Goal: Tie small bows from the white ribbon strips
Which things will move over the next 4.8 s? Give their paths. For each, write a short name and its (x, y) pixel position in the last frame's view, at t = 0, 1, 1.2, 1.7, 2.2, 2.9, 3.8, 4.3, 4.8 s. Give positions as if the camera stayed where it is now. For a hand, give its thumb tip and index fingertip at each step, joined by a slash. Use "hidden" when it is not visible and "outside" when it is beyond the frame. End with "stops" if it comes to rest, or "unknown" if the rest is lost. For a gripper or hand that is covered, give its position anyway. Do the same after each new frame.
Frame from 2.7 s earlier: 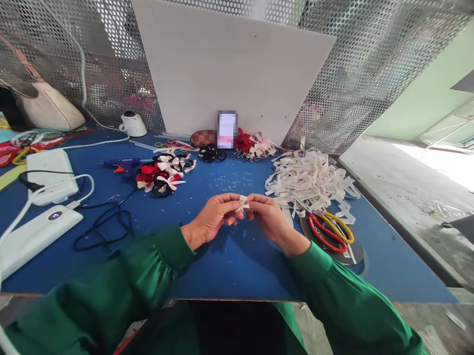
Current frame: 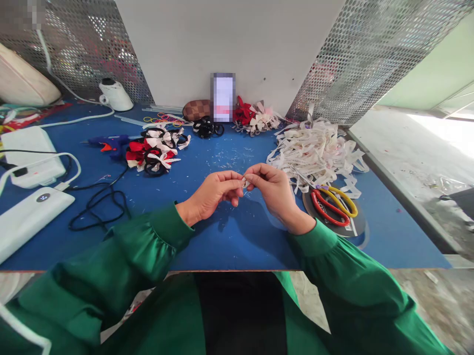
small white ribbon bow: (244, 183) (240, 177) (239, 176) (238, 178) (241, 177) (239, 175) (239, 179) (241, 177) (242, 175)
left hand: (248, 183)/(246, 186) (243, 179)/(239, 181) (242, 178)/(239, 179) (240, 181)/(239, 181) (245, 178)/(241, 182) (242, 177)/(240, 180) (241, 180)/(238, 181) (239, 182)/(240, 182) (236, 183)/(237, 183)
right hand: (245, 175)/(247, 179) (241, 179)/(241, 177) (242, 180)/(237, 178) (239, 183)/(235, 178) (246, 177)/(247, 181) (243, 177)/(244, 177) (245, 179)/(238, 183) (244, 178)/(243, 181) (241, 175)/(251, 179)

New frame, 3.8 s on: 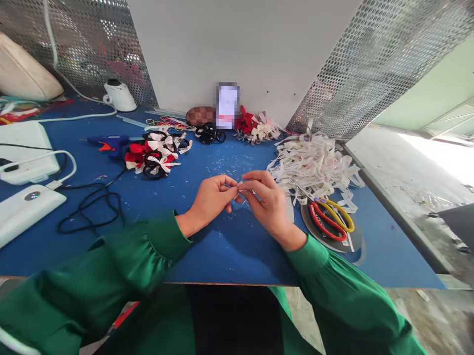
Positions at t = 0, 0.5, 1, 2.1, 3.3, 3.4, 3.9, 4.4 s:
left hand: (241, 189)/(239, 189) (240, 191)/(240, 191) (236, 191)/(237, 192) (236, 189)/(238, 187) (241, 185)/(239, 186) (241, 184)/(238, 185) (240, 184)/(234, 185) (236, 182)/(230, 183)
right hand: (245, 188)/(238, 192) (244, 187)/(243, 190) (242, 184)/(251, 189) (244, 191)/(239, 187) (248, 186)/(248, 185) (247, 186)/(249, 186) (248, 188)/(242, 189) (243, 190)/(240, 187)

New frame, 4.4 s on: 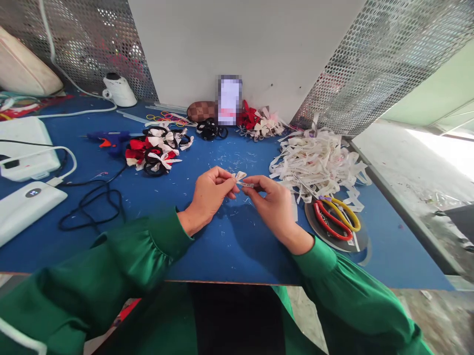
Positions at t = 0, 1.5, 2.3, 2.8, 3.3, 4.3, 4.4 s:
small white ribbon bow: (239, 177) (243, 187) stops
left hand: (238, 179)/(232, 181) (238, 191)/(241, 189) (240, 190)/(240, 191) (239, 186)/(243, 186) (239, 190)/(241, 187) stops
right hand: (246, 187)/(243, 184) (247, 185)/(245, 189) (246, 185)/(247, 190) (246, 191)/(242, 189) (248, 190)/(245, 191) (245, 188)/(247, 192) (244, 190)/(248, 194)

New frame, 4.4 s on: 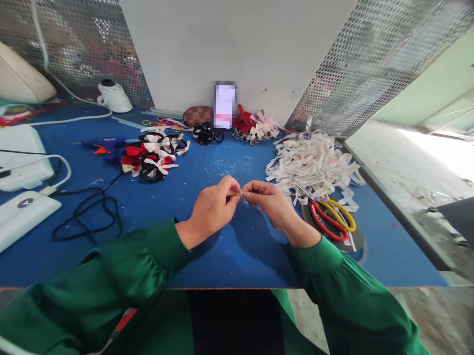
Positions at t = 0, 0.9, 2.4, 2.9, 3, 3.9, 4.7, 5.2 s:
left hand: (235, 197)/(239, 193) (239, 193)/(238, 194) (242, 186)/(239, 192) (247, 190)/(241, 191) (245, 192)/(240, 190) (246, 193)/(238, 193) (238, 186)/(236, 191) (238, 186)/(236, 189)
right hand: (241, 194)/(245, 198) (242, 189)/(242, 195) (244, 183)/(248, 193) (245, 181)/(250, 193) (245, 181)/(249, 191) (245, 186)/(247, 195) (250, 182)/(254, 192) (250, 186)/(247, 186)

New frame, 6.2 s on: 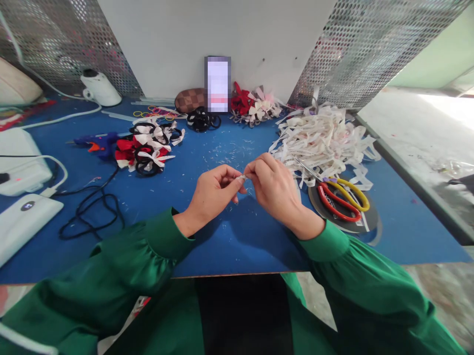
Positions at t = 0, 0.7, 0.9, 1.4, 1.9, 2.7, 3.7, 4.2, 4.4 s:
small white ribbon bow: (244, 177) (242, 176) (243, 178) (240, 180) (238, 178) (237, 183) (241, 182) (242, 193) (243, 190)
left hand: (248, 179)/(243, 181) (245, 176)/(243, 182) (243, 178)/(244, 183) (238, 175)/(240, 185) (232, 172)/(235, 180) (232, 177)/(234, 183) (244, 178)/(238, 184) (244, 194)/(236, 197) (241, 188)/(235, 193)
right hand: (252, 172)/(247, 177) (250, 173)/(243, 175) (249, 173)/(245, 178) (243, 180)/(246, 189) (248, 179)/(245, 183) (244, 183)/(241, 190) (245, 179)/(245, 185) (243, 182)/(247, 190) (239, 181)/(246, 187)

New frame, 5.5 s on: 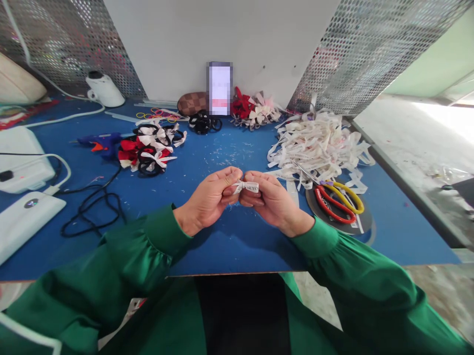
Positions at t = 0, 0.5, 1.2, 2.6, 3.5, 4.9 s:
small white ribbon bow: (245, 186) (248, 184) (247, 187) (247, 192) (240, 183) (245, 176)
left hand: (245, 172)/(235, 184) (246, 179)/(242, 187) (245, 175)/(236, 188) (248, 196)/(239, 199) (236, 163)/(241, 169) (240, 179)/(241, 183)
right hand: (244, 178)/(256, 192) (244, 173)/(255, 189) (248, 178)/(262, 196) (245, 181)/(251, 189) (238, 183)/(243, 183) (236, 189)/(244, 175)

